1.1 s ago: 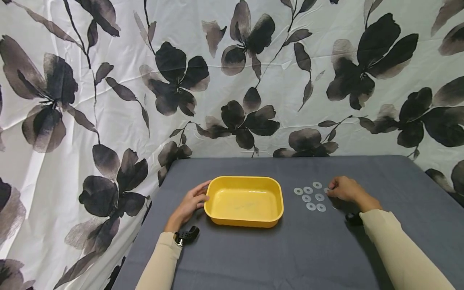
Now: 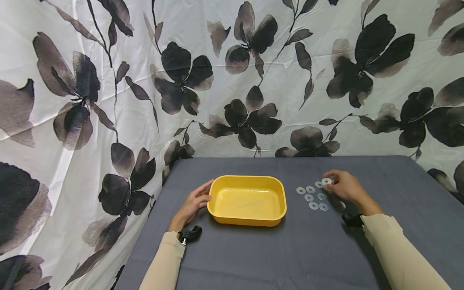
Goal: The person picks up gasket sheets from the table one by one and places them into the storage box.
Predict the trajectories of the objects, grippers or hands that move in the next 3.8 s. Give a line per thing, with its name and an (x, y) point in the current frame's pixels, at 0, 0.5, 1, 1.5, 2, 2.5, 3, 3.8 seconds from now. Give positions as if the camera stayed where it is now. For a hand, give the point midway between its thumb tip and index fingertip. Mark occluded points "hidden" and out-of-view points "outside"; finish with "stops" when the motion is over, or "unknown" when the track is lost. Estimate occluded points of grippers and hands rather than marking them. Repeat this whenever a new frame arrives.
gray ring gasket: (326, 181) (316, 176) (300, 170) (284, 172) (266, 173) (249, 174) (238, 177) (226, 187)
right hand: (330, 182) (320, 177) (304, 172) (287, 173) (270, 176) (252, 177) (241, 179) (230, 188)

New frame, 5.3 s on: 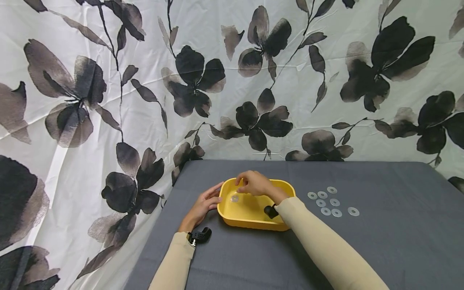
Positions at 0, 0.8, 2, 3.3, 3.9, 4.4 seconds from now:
gray ring gasket: (322, 195) (322, 195) (321, 190) (317, 181) (311, 177) (307, 176)
right hand: (242, 189) (322, 180) (329, 192) (320, 183) (315, 178) (312, 177)

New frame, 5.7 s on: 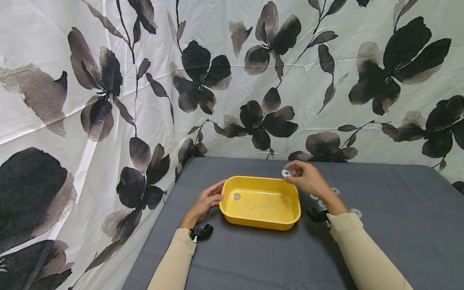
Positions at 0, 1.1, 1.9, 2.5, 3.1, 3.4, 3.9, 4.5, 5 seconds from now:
gray ring gasket: (286, 172) (265, 176) (254, 181) (249, 186) (246, 189) (245, 192) (245, 192) (245, 197) (245, 197)
right hand: (291, 175) (269, 178) (259, 183) (254, 188) (251, 192) (249, 194) (249, 195) (250, 193) (268, 174)

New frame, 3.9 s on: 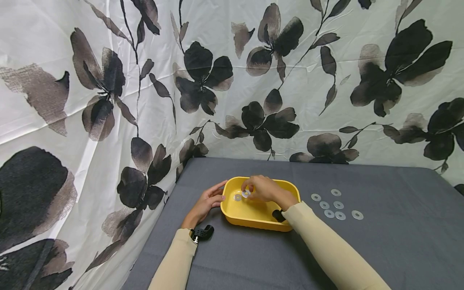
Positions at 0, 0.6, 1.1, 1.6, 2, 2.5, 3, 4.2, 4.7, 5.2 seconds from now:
right hand: (250, 196) (251, 194) (269, 175) (315, 173) (330, 179) (343, 190) (344, 194) (346, 194) (342, 191) (338, 188)

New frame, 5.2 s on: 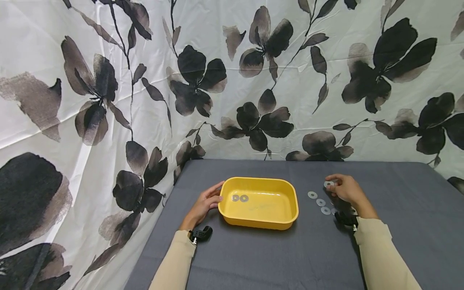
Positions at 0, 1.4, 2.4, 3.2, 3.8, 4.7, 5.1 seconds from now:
gray ring gasket: (329, 184) (313, 178) (299, 176) (284, 179) (270, 186) (257, 193) (254, 195)
right hand: (333, 184) (317, 180) (304, 179) (289, 181) (275, 188) (262, 195) (259, 197)

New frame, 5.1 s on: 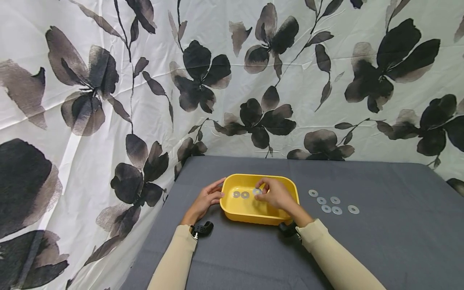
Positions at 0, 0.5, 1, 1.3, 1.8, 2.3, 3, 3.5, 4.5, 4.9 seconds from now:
right hand: (261, 194) (260, 192) (260, 192) (261, 192) (262, 189) (286, 189) (320, 187) (320, 193) (316, 189) (317, 187)

